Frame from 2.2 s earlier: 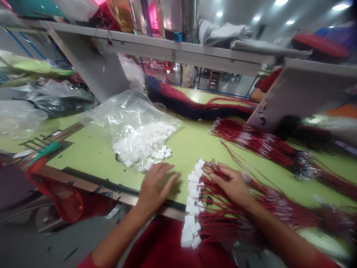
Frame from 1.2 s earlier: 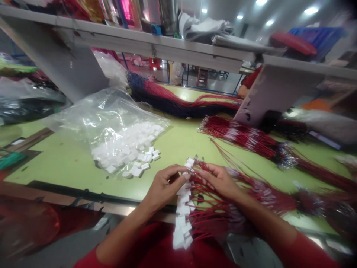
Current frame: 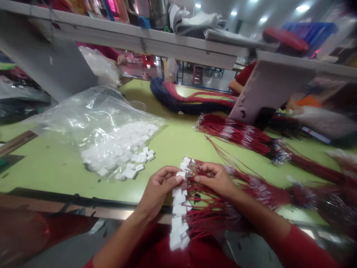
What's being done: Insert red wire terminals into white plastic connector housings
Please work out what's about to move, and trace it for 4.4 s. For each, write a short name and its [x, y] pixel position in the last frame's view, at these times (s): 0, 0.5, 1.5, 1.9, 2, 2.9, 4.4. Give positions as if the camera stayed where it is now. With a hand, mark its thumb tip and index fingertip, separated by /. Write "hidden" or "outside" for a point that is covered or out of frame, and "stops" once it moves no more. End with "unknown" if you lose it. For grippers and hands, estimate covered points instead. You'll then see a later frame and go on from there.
white connector housing: [181, 176] [180, 178] [183, 183] hidden hidden hidden hidden
white connector housing: hidden hidden hidden [140, 167] [149, 166] [175, 181] hidden
left hand: [182, 177]/[180, 173] [182, 180]/[180, 176] [182, 183]/[180, 179] [143, 167]/[143, 166] [151, 169]/[151, 167] [176, 185]/[180, 179] [171, 176]/[176, 169]
right hand: [193, 178]/[201, 179] [193, 179]/[200, 179] [191, 178]/[196, 181] [192, 171]/[195, 181] [191, 172]/[196, 183] [190, 181]/[192, 182] [190, 178]/[190, 176]

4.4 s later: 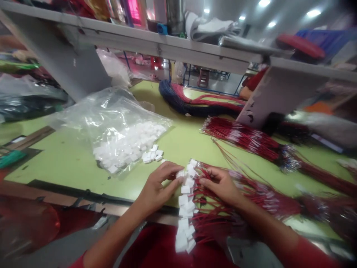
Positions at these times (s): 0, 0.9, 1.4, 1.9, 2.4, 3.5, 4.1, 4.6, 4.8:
white connector housing: [181, 175] [186, 179] [186, 182] [188, 188] hidden hidden hidden hidden hidden
white connector housing: hidden hidden hidden hidden [175, 171] [186, 177] hidden hidden hidden
white connector housing: hidden [166, 162] [166, 162] [166, 162] [166, 162] [166, 162] [166, 162] [180, 170] [187, 176]
left hand: [180, 177]/[185, 170] [186, 183]/[192, 176] [184, 185]/[193, 177] [185, 187]/[188, 177] [174, 172]/[178, 170] [186, 176]/[186, 176] [180, 175]/[181, 172] [179, 170]/[181, 169] [186, 174]/[191, 172]
right hand: [198, 181]/[198, 179] [200, 180]/[192, 178] [198, 181]/[195, 185] [200, 178]/[197, 180] [200, 178]/[204, 182] [200, 179]/[197, 182] [200, 177]/[199, 182] [202, 174]/[198, 181] [199, 181]/[203, 190]

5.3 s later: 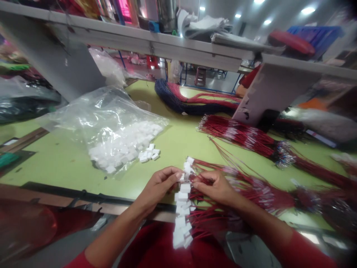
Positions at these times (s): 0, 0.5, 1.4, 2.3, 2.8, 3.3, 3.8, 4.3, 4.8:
small bunch of red wires: [201, 177] [201, 175] [201, 176] [201, 169] [202, 173] [201, 174] [201, 176] [198, 175] [202, 171]
white connector housing: hidden hidden hidden hidden [184, 171] [185, 173] [185, 178] [185, 182] hidden
left hand: [181, 173]/[183, 178] [187, 180]/[188, 184] [195, 176]/[199, 173] [157, 156]/[157, 157] [184, 174]/[184, 169] [183, 177]/[184, 172] [184, 183]/[184, 179] [183, 182]/[186, 176] [166, 156]/[169, 155]
right hand: [195, 184]/[199, 190] [194, 180]/[195, 179] [198, 181]/[195, 162] [194, 172]/[198, 178] [196, 175]/[198, 182] [196, 178]/[198, 186] [194, 178]/[198, 187] [193, 179]/[198, 188] [196, 170]/[200, 183]

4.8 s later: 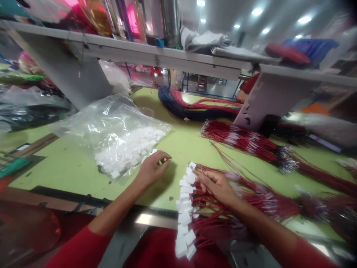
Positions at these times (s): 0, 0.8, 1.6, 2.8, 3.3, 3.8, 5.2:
small bunch of red wires: [205, 176] [203, 182] [203, 178] [207, 170] [202, 166] hidden [203, 169]
white connector housing: [165, 159] [185, 179] hidden hidden hidden hidden hidden
white connector housing: hidden hidden [171, 166] [185, 175] hidden hidden hidden
left hand: [169, 161]/[172, 160] [187, 178]/[186, 176] [170, 167]/[170, 166] [185, 175]/[189, 175] [187, 178]/[195, 182] [184, 185]/[192, 187] [191, 175]/[189, 175]
right hand: [199, 176]/[202, 189] [193, 187]/[199, 191] [197, 178]/[199, 184] [204, 175]/[201, 172] [210, 169]/[208, 166] unknown

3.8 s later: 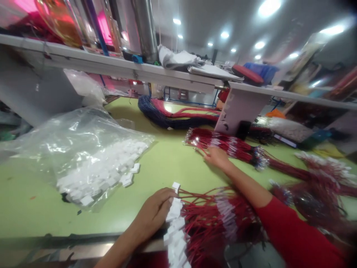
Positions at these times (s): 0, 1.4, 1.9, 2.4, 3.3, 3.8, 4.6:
clear plastic bag: [81, 151] [81, 151] [81, 151] [92, 147] [113, 132] [125, 123] [98, 97]
small bunch of red wires: hidden [190, 178] [188, 183] [189, 182] [188, 184] stops
pile of white connector housings: [102, 170] [102, 170] [102, 170] [113, 166] [131, 165] [143, 164] [139, 165]
left hand: [172, 198]/[179, 199] [177, 187]/[176, 187] [129, 168]/[119, 157] [72, 143]/[78, 150] unknown

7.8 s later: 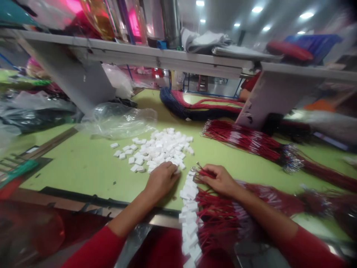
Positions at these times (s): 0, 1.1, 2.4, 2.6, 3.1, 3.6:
left hand: [176, 173]/[176, 173] [187, 175]/[186, 174] [186, 176]/[188, 173] [187, 179]/[189, 174] [188, 181]/[191, 171] [186, 178]/[190, 172]

